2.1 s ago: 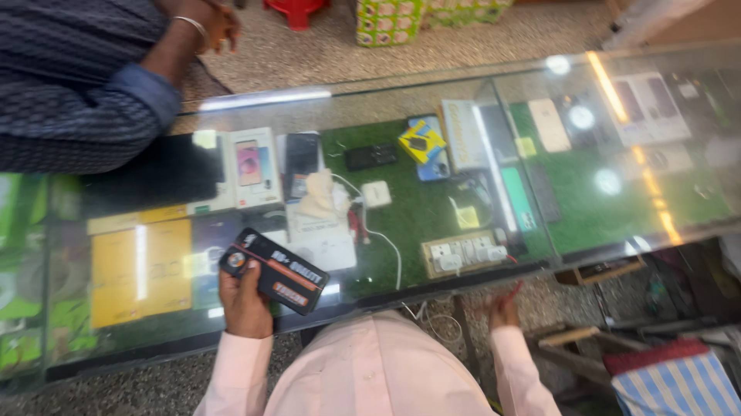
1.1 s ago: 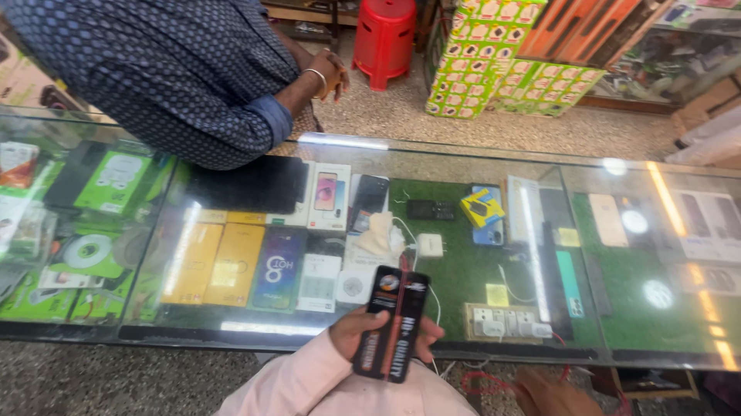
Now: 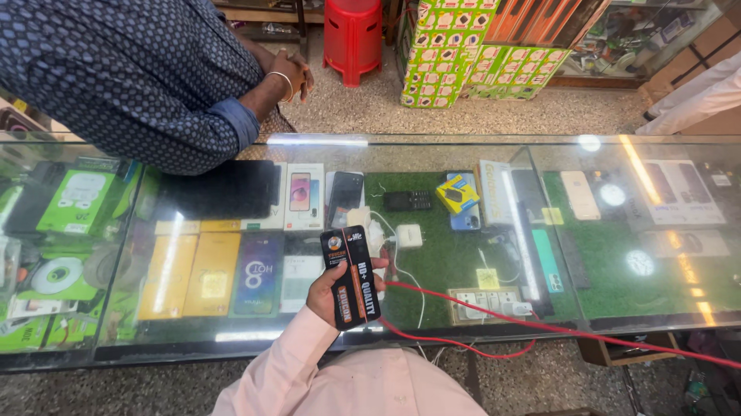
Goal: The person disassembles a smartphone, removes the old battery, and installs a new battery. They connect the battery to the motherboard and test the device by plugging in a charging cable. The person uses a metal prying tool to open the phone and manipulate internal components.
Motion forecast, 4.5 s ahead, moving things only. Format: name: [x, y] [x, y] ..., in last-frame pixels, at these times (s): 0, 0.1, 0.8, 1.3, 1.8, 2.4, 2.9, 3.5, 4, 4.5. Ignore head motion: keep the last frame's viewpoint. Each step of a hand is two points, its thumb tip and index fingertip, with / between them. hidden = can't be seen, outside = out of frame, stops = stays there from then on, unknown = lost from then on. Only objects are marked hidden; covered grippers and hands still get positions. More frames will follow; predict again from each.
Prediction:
black smartphone with printed screen film: [351, 277] [347, 271] [308, 261] [308, 263] [310, 267] [299, 271] [288, 281] [284, 294] [279, 298] [275, 294]
red charging cable: [508, 322] [509, 320] [395, 305] [401, 303] [375, 298] [396, 310] [395, 315] [393, 322] [393, 329] [379, 323]
left hand: [337, 260]/[377, 256] [332, 255]/[375, 250] [275, 241]/[306, 222] [278, 244]/[305, 224] [281, 247]/[306, 223] [272, 252]/[293, 224] [264, 270]/[274, 225] [263, 292]/[269, 234] [266, 300]/[267, 237] [269, 299]/[266, 234]

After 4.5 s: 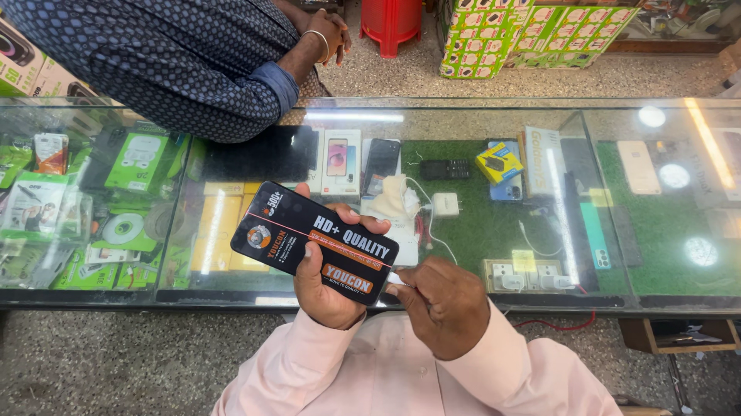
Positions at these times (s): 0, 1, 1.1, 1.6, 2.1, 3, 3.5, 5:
black smartphone with printed screen film: [315, 243] [329, 229] [328, 230] [321, 218] [344, 199] [419, 195] [421, 194] [430, 210]
red charging cable: [410, 287] [434, 306] [450, 305] stops
left hand: [310, 246]/[306, 186] [321, 235]/[330, 175] [318, 235]/[331, 177] [287, 222]/[329, 174] [294, 195]/[358, 166] [382, 178]/[434, 168] [385, 177]/[434, 170] [396, 187]/[451, 186]
right hand: [394, 290]/[399, 277] [426, 286]/[429, 262] [450, 272]/[451, 261] [479, 266]/[480, 272] [484, 260]/[490, 268] [519, 290]/[520, 291] [545, 347]/[556, 337] [509, 320]/[507, 327]

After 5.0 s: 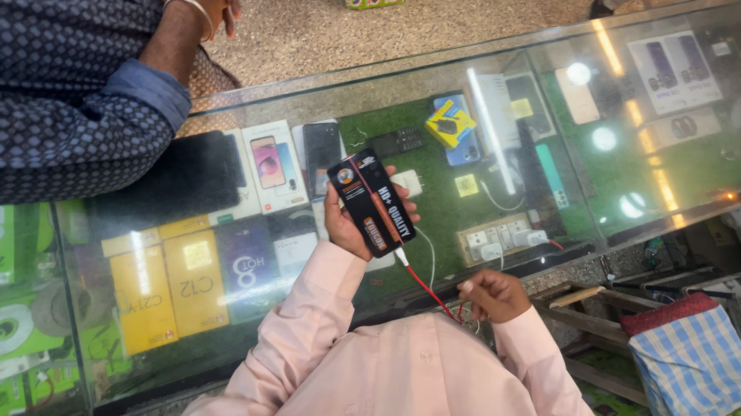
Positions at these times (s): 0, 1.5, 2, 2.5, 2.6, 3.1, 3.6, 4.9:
red charging cable: [434, 297] [434, 297] [418, 263] [417, 255] [417, 256] [419, 254] [418, 253] [440, 292]
left hand: [325, 185]/[390, 168] [333, 185]/[405, 177] [318, 189]/[387, 166] [319, 188]/[386, 157] [320, 190]/[386, 159] [320, 194]/[390, 166] [318, 195]/[386, 168] [323, 188]/[402, 172]
right hand: [468, 288]/[466, 293] [483, 274]/[477, 282] [417, 258]/[411, 264] [415, 248]/[409, 256] stops

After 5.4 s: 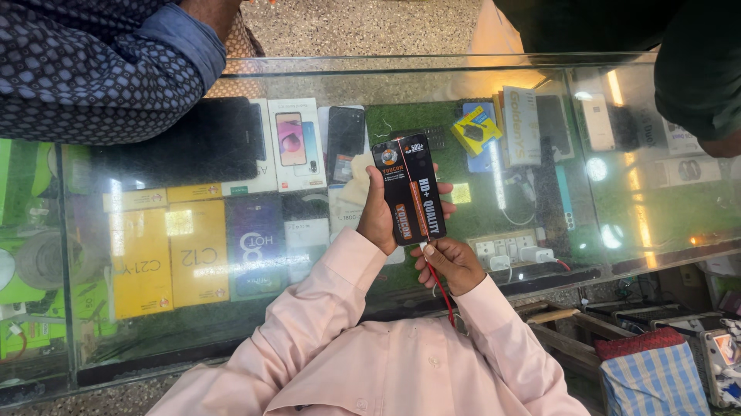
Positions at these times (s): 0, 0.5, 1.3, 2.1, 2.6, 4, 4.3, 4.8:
black smartphone with printed screen film: [409, 190] [411, 191] [422, 189] [249, 220] [309, 291] [398, 343] [385, 333] [322, 315]
red charging cable: [445, 295] [445, 297] [456, 319] [444, 326] hidden hidden hidden hidden
left hand: [363, 168]/[433, 167] [370, 168]/[427, 167] [394, 168]/[422, 174] [242, 210]/[236, 195] [303, 301]/[300, 277] [401, 398]/[376, 326] [375, 373]/[375, 316] [298, 357]/[337, 272]
right hand: [429, 247]/[415, 253] [425, 249]/[415, 247] [428, 243]/[421, 245] [427, 349]/[423, 346] [508, 249]/[492, 253] [415, 337]/[401, 332] [414, 321]/[416, 326] [467, 293]/[482, 276]

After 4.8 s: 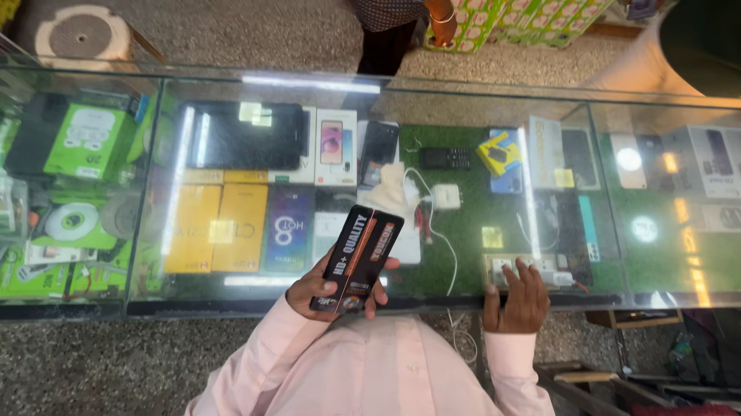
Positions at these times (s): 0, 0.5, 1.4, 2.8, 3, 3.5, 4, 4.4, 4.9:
black smartphone with printed screen film: [358, 259] [363, 247] [369, 237] [329, 202] [337, 257] [345, 255] stops
left hand: [334, 283]/[374, 230] [348, 260]/[372, 231] [350, 239]/[372, 226] [320, 224]/[342, 175] [328, 277]/[351, 228] [339, 267]/[355, 231] [335, 253]/[348, 227] stops
right hand: [494, 283]/[509, 265] [503, 290]/[510, 272] outside [368, 380]/[363, 372] [443, 330]/[444, 325] [542, 286]/[551, 267] [690, 284]/[650, 211] [616, 265]/[582, 195] [592, 258]/[562, 195]

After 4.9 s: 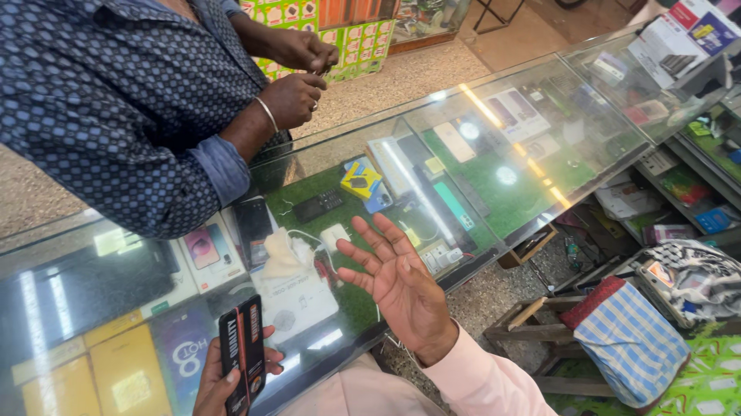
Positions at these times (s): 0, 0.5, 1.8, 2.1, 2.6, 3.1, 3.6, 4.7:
black smartphone with printed screen film: [242, 355] [247, 356] [190, 364] [197, 390] [276, 339] [314, 339] [322, 345] [321, 346]
metal prying tool: hidden hidden [257, 272] [288, 272] [341, 273] [396, 273] [393, 289] [390, 312]
left hand: [236, 363]/[242, 332] [241, 362]/[247, 331] [183, 381]/[179, 331] [194, 402]/[190, 349] [282, 353]/[268, 335] [319, 346]/[301, 329] [334, 357]/[309, 334] [330, 353]/[318, 307]
right hand: [404, 260]/[374, 215] [398, 265]/[372, 222] [307, 281]/[297, 261] [264, 292]/[253, 287] [348, 281]/[337, 277] [394, 283]/[390, 271] [376, 310]/[381, 288] [364, 323]/[365, 308]

